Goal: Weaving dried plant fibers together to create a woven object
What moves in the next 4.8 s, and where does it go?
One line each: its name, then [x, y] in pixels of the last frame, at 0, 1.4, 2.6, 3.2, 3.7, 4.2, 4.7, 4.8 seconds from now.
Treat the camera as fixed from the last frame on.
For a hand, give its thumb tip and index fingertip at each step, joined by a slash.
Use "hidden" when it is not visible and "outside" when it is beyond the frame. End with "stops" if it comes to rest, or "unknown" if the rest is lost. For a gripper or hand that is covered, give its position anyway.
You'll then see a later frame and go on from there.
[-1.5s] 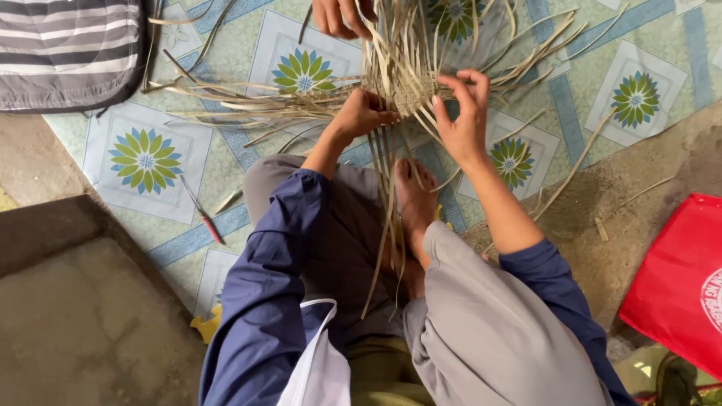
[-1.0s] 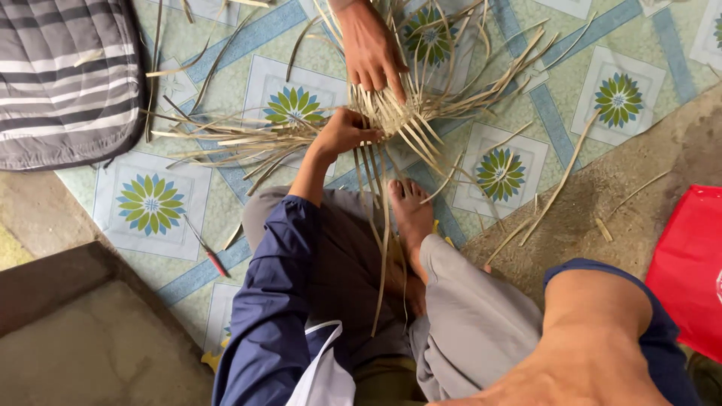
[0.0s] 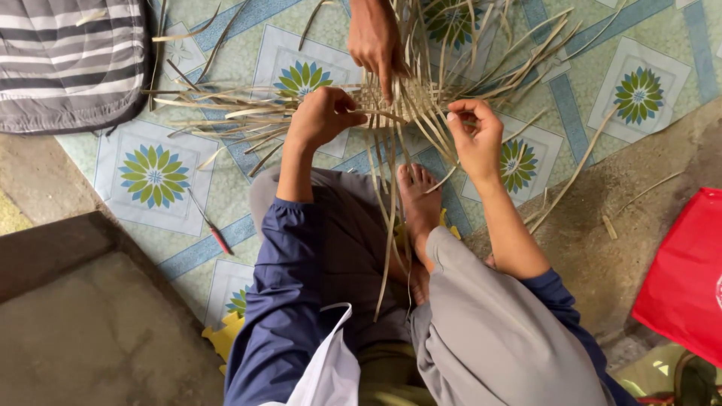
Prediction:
left hand: [367, 120]/[355, 109] [356, 127]/[352, 126] [353, 126]/[349, 127] [353, 127]/[350, 127] [355, 128]/[352, 127] stops
right hand: [450, 115]/[450, 106] [459, 113]/[450, 104] [451, 122]/[424, 112] [457, 116]/[436, 103] [438, 118]/[430, 110] [409, 140]/[393, 141] [411, 140]/[393, 138] [412, 134]/[401, 127]

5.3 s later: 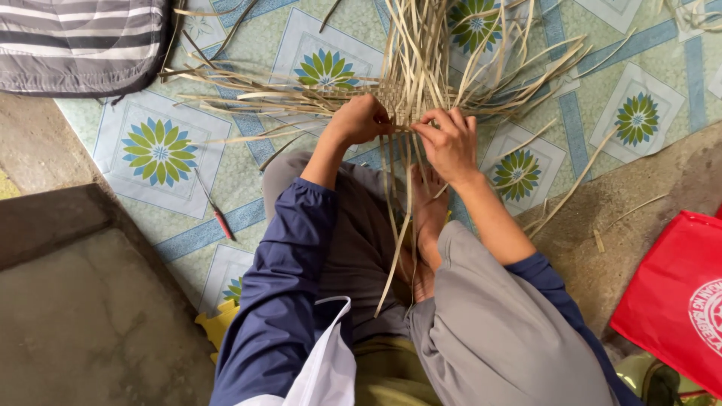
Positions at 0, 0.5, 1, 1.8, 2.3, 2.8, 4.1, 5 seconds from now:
partly woven piece of dried plant fiber strips: [411, 107] [412, 104] [416, 105] [431, 149] [441, 150] [432, 148] [429, 147] [424, 145]
left hand: [392, 127]/[390, 128] [387, 124]/[388, 123] [388, 118]/[388, 117] [388, 159]/[388, 142] [523, 134]/[543, 107] [440, 231]/[440, 198] [319, 142]/[317, 145] [406, 163]/[402, 159]
right hand: [418, 129]/[416, 128] [465, 116]/[462, 105] [453, 119]/[458, 102] [491, 153]/[493, 146] [486, 181]/[485, 185] [484, 236]/[480, 234] [433, 167]/[435, 164] [434, 167]/[436, 164]

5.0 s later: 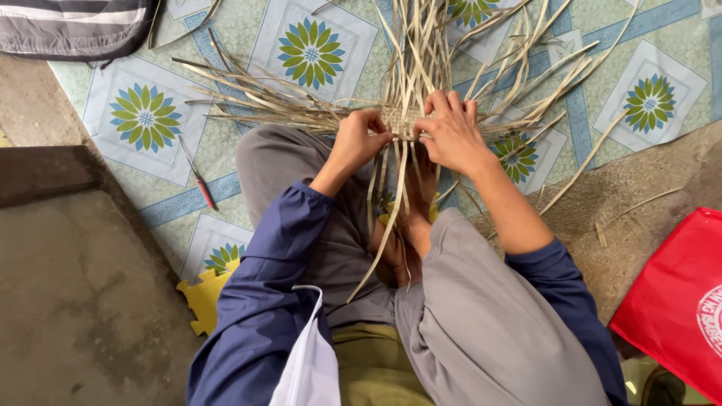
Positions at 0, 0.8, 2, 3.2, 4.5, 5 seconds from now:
partly woven piece of dried plant fiber strips: [412, 120] [415, 120] [412, 114] [418, 114] [422, 128] [431, 123]
left hand: [393, 137]/[388, 133] [397, 141]/[394, 138] [391, 136]/[394, 138] [402, 138]/[404, 132] [404, 151]/[406, 155] [409, 146]/[408, 148]
right hand: [422, 143]/[424, 139] [428, 144]/[432, 138] [403, 127]/[405, 129] [408, 140]/[403, 134] [414, 77]/[411, 82] [414, 151]/[419, 145]

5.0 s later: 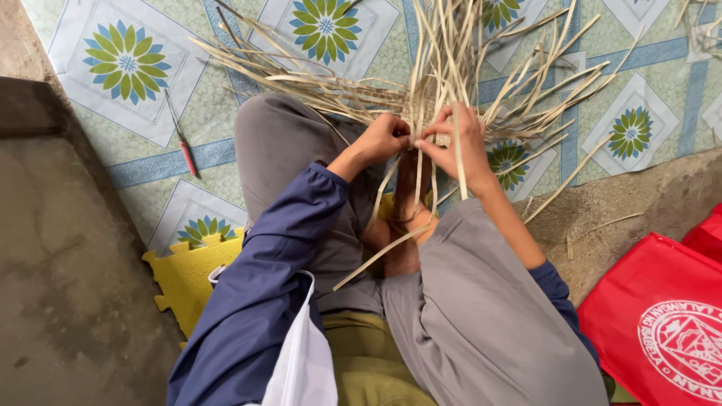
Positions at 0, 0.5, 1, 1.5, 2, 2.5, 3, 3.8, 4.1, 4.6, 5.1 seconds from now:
right hand: [420, 146]/[427, 140] [422, 161]/[426, 156] [417, 157]/[416, 154] [421, 148]/[418, 148] [429, 116]/[433, 120] [431, 116]/[435, 108] [424, 159]/[425, 152] [428, 148]/[428, 144] [427, 142]/[422, 144] [428, 129]/[428, 123] [427, 148]/[428, 143]

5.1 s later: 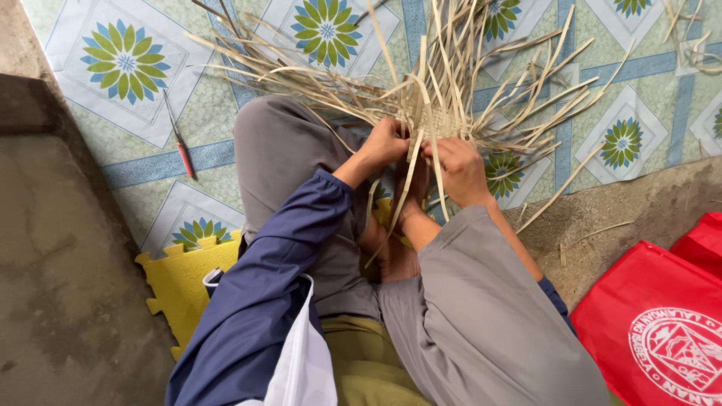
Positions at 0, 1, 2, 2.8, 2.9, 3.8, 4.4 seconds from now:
partly woven piece of dried plant fiber strips: [435, 121] [437, 117] [437, 123] [429, 115] [426, 114] [446, 104] [457, 82]
left hand: [419, 141]/[414, 143] [426, 143]/[414, 151] [422, 148]/[418, 145] [417, 144]/[413, 141] [411, 146]/[412, 140] [455, 120]/[445, 114] [458, 82]/[450, 87]
right hand: [424, 157]/[425, 153] [429, 148]/[428, 146] [435, 146]/[430, 149] [429, 138]/[429, 133] [425, 142]/[424, 131] [657, 19]/[632, 33] [444, 172]/[426, 130]

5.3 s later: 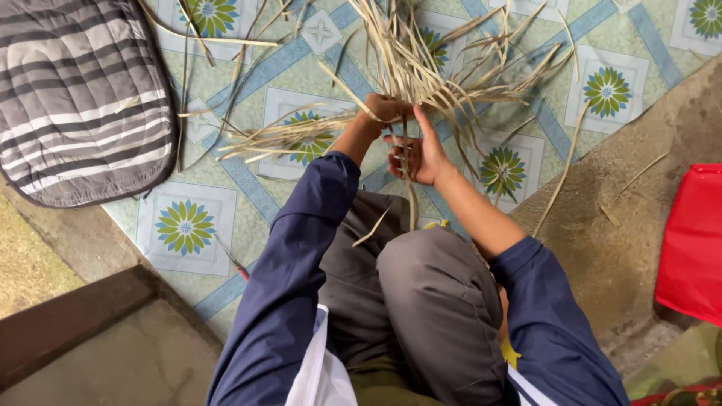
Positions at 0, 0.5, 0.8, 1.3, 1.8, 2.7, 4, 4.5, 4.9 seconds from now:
partly woven piece of dried plant fiber strips: [415, 99] [420, 96] [412, 92] [415, 89] [377, 112] [377, 228] [384, 222] [372, 229] [368, 229]
left hand: [419, 108]/[406, 110] [423, 104]/[409, 109] [417, 97]/[401, 104] [411, 98]/[394, 106] [356, 114]/[352, 121] [393, 234]/[389, 237] [382, 234]/[371, 242] [363, 277]/[357, 270] [356, 263]/[353, 260]
right hand: [417, 107]/[385, 141] [396, 131]/[396, 134] [398, 123]/[405, 121] [437, 133]/[469, 89] [419, 126]/[420, 116] [371, 276]/[368, 243] [380, 258]/[387, 251] [375, 266]/[378, 252] [375, 254]/[383, 247]

